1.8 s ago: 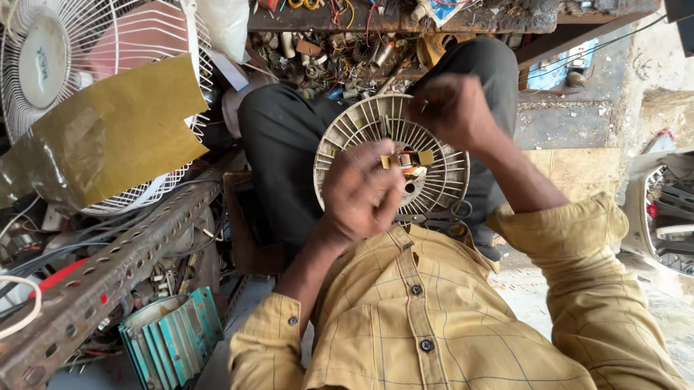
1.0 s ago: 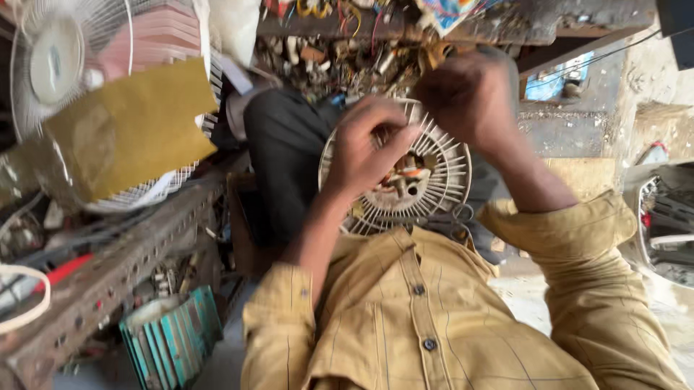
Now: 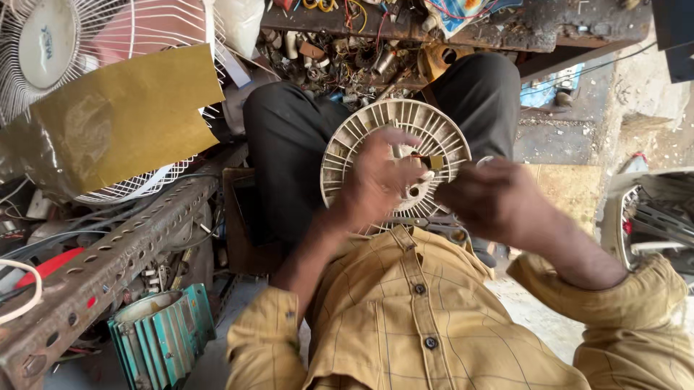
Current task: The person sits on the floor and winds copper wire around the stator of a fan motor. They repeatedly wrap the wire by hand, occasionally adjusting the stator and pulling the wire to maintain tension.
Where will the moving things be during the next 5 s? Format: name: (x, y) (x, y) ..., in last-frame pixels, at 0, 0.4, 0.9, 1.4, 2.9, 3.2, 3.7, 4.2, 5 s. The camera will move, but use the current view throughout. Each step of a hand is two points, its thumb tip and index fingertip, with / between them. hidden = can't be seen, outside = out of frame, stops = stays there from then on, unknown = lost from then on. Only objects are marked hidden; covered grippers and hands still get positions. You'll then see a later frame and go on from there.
fan motor stator with copper coils: (412, 170) (407, 170) (393, 175) (408, 170) (398, 175) (411, 171) (399, 174) stops
thin copper wire: (463, 88) (459, 91) (449, 89) (440, 86) hidden hidden hidden hidden (411, 210)
left hand: (415, 174)/(426, 169) (409, 185)/(408, 172) (413, 147)/(410, 142) (404, 188)/(403, 180) (415, 124)/(405, 118) (401, 170)/(400, 125) (415, 154)/(416, 148) (422, 130)/(409, 128) (413, 133)/(412, 125)
right hand: (449, 207)/(441, 202) (444, 147)/(446, 143) (421, 163)/(425, 170) (430, 144)/(437, 136) (424, 114)/(423, 107) (451, 192)/(451, 189) (435, 192)/(434, 194) (428, 117)/(436, 117) (433, 200)/(424, 195)

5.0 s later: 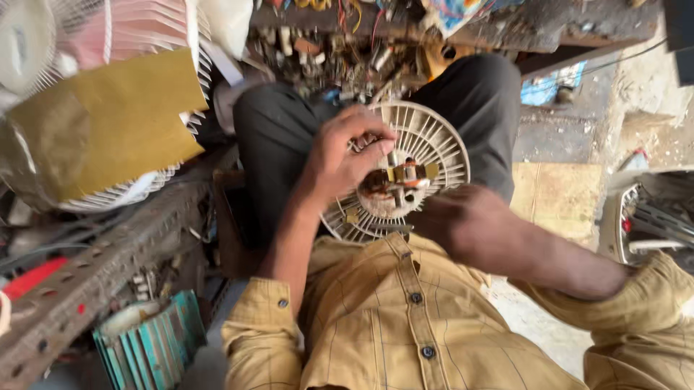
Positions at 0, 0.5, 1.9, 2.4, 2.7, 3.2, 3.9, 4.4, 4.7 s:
fan motor stator with copper coils: (397, 180) (378, 184) (380, 175) (366, 174) (384, 174) (375, 175) (401, 179) (394, 181) (406, 175)
thin copper wire: (406, 217) hidden hidden hidden hidden hidden (432, 104) (437, 94) (440, 87)
left hand: (408, 139)/(407, 131) (386, 153)/(393, 144) (375, 191)/(382, 177) (366, 137)/(360, 132) (375, 192)/(376, 162) (383, 135)/(380, 128) (400, 205)/(399, 191) (413, 161)/(409, 150) (401, 178)/(399, 169)
right hand: (429, 206)/(420, 201) (402, 169)/(395, 162) (408, 166)/(406, 162) (379, 142)/(378, 136) (421, 213)/(414, 205) (388, 100)/(392, 94) (422, 161)/(420, 157) (427, 207)/(420, 206) (421, 130)/(426, 126)

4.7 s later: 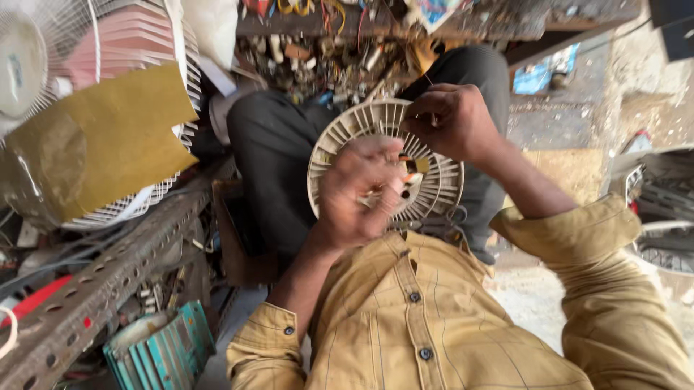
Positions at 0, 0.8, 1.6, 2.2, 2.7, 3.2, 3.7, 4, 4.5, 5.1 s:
fan motor stator with copper coils: (401, 171) (392, 175) (376, 181) (385, 174) (396, 172) (404, 172) (401, 172) (391, 175) (381, 165) (371, 174)
thin copper wire: (429, 82) hidden hidden hidden (404, 98) (439, 82) hidden hidden hidden hidden
left hand: (397, 175)/(394, 166) (395, 123)/(392, 114) (391, 144)/(394, 139) (399, 130)/(395, 125) (390, 144)/(383, 141) (398, 192)/(400, 183) (409, 182)/(407, 170) (389, 142)/(384, 135) (380, 190)/(386, 175) (381, 131)/(376, 125)
right hand: (413, 126)/(418, 122) (413, 108)/(413, 103) (405, 175)/(410, 174) (411, 152)/(410, 143) (422, 94)/(427, 95) (429, 132)/(432, 125) (433, 206)/(431, 192) (402, 112)/(407, 104) (417, 186)/(412, 180) (385, 150)/(393, 141)

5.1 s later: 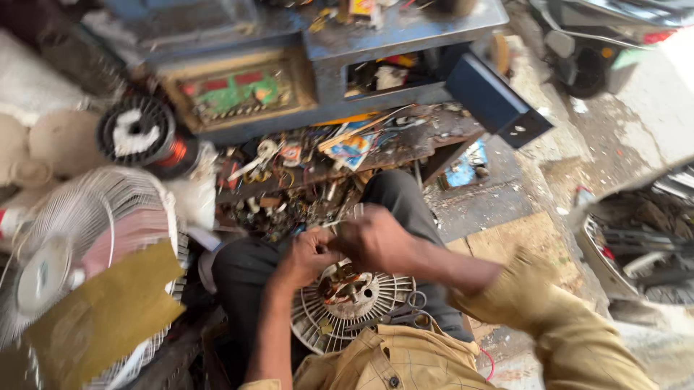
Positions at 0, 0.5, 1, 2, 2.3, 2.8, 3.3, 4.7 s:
fan motor stator with copper coils: (344, 285) (356, 277) (360, 276) (359, 281) (358, 277) (355, 281) (358, 277) (354, 285)
thin copper wire: hidden hidden (373, 202) hidden hidden hidden (350, 212) hidden
left hand: (342, 246)/(337, 242) (346, 268)/(343, 262) (371, 292)/(366, 291) (350, 240)/(344, 236) (359, 280)/(352, 263) (356, 251)/(352, 248) (347, 240)/(344, 233) (359, 244)/(349, 234)
right hand: (348, 261)/(352, 252) (356, 230)/(355, 224) (381, 239)/(385, 237) (350, 227)/(359, 223) (396, 296)/(396, 296) (383, 290)/(380, 292) (368, 219)/(368, 218) (371, 262)/(368, 261)

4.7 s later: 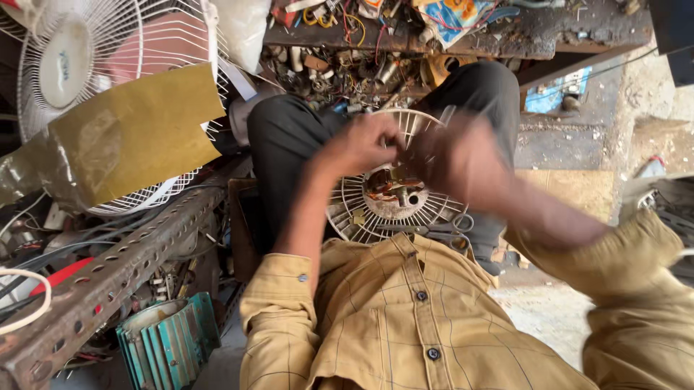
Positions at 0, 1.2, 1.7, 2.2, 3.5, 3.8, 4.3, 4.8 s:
fan motor stator with copper coils: (395, 185) (399, 184) (407, 178) (407, 181) (396, 184) (401, 184) (403, 178) (435, 166)
thin copper wire: hidden hidden hidden (461, 101) (418, 129) hidden hidden hidden
left hand: (417, 145)/(408, 130) (419, 137)/(407, 125) (392, 172)/(393, 173) (407, 207)/(405, 201) (390, 187)/(371, 137) (394, 177)/(372, 133) (397, 162)/(402, 148) (372, 152)/(369, 132)
right hand: (422, 168)/(419, 166) (424, 123)/(425, 121) (422, 124)/(425, 116) (439, 162)/(440, 155) (446, 112)/(443, 118) (428, 165)/(409, 146) (436, 154)/(412, 146) (491, 141)/(453, 132)

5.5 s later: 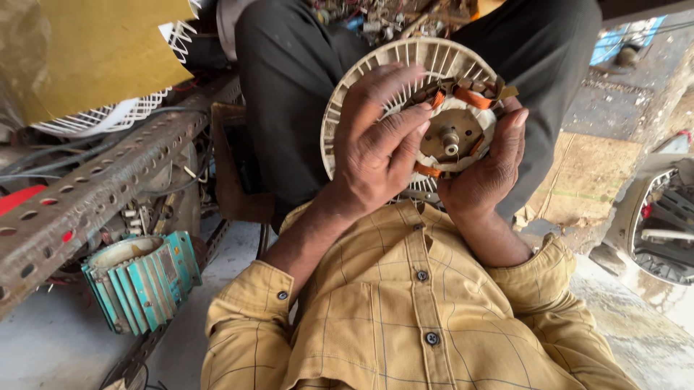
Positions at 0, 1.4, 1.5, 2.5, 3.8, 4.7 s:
fan motor stator with copper coils: (450, 128) (429, 137) (426, 142) (429, 126) (425, 123) (429, 134)
left hand: (426, 121)/(427, 104) (435, 157)/(434, 93) (430, 161)/(426, 93) (428, 134)/(427, 118) (410, 133)/(395, 131) (425, 131)/(427, 121)
right hand: (530, 118)/(493, 93) (451, 156)/(454, 123) (440, 162)/(448, 126) (442, 127)/(444, 104) (446, 122)/(440, 101) (456, 107)/(456, 89)

